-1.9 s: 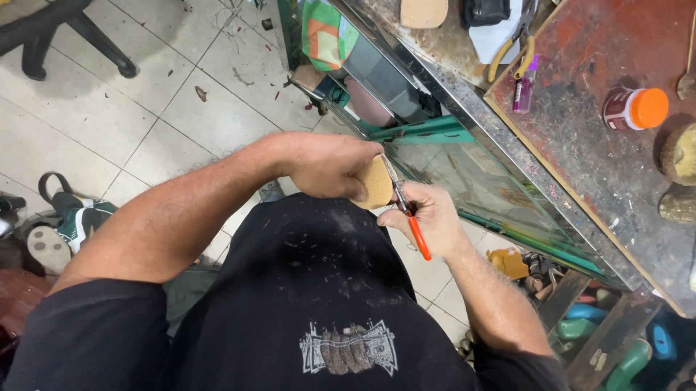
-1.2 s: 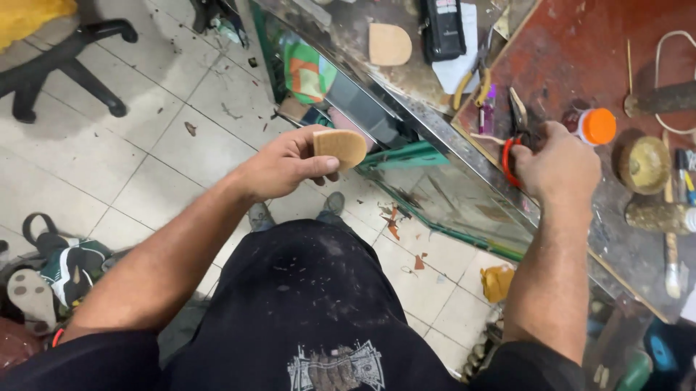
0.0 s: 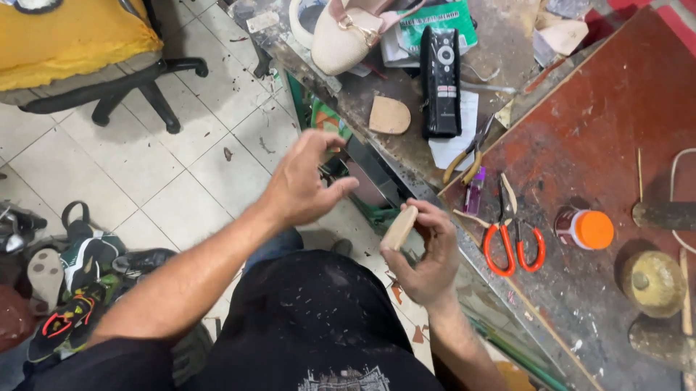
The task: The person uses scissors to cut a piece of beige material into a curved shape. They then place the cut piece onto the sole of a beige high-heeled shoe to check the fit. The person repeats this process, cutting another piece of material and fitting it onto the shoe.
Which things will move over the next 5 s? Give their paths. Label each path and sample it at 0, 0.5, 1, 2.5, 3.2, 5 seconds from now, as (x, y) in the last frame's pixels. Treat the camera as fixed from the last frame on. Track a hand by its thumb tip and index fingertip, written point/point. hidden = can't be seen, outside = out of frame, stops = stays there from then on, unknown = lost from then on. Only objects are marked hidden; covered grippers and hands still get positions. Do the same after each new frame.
beige heel piece: (400, 228) (415, 234) (419, 223) (255, 267) (453, 346) (575, 313)
beige slingback shoe: (348, 35) outside outside outside (284, 359) hidden
left hand: (360, 185)/(343, 145) (367, 68)/(360, 23) (294, 6)/outside outside/(99, 364) (243, 381)/(284, 337) unknown
right hand: (378, 250)/(418, 219) (399, 252)/(434, 225) (400, 235)/(438, 210) (289, 267)/(230, 259) (478, 353)/(478, 336) (510, 361)/(519, 363)

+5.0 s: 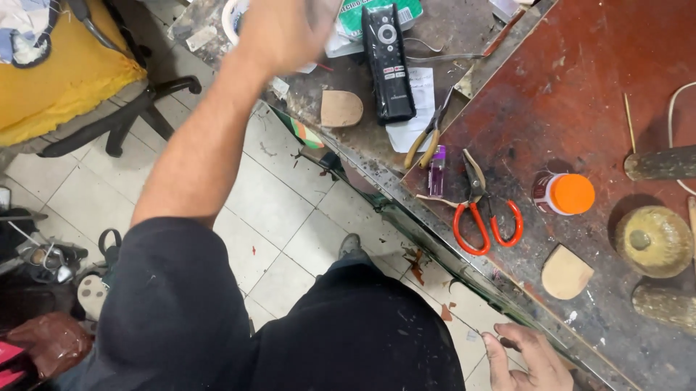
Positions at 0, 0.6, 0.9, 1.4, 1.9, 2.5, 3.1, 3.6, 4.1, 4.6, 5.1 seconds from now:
beige heel piece: (341, 109) (373, 139) (396, 144) (387, 100) (389, 80) (339, 47) (246, 94) (185, 106) (154, 125) (204, 125) (141, 129)
beige slingback shoe: hidden (295, 18) (295, 18) outside (290, 3) (245, 130) (152, 201) (85, 204) (61, 206) (85, 157) (6, 116)
right hand: (487, 330)/(497, 331) (427, 282)/(438, 265) (369, 172)/(401, 149) (360, 115)/(393, 88) (382, 79)/(412, 36) (319, 90)/outside (225, 148)/(226, 57) (159, 160)/(163, 81) (130, 178)/(120, 110) (178, 145)/(190, 118) (95, 148)/(121, 107)

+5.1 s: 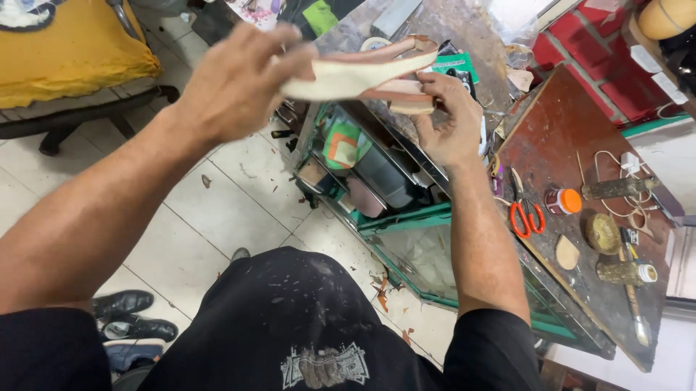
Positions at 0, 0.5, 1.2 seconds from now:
beige heel piece: (411, 108) (536, 111) (565, 133)
beige slingback shoe: (361, 76) (520, 69) (576, 107)
left hand: (286, 84)/(313, 58) (267, 174)/(265, 137) (235, 234)/(226, 219)
right hand: (415, 110)/(424, 90) (537, 118)/(551, 102) (564, 141)/(578, 135)

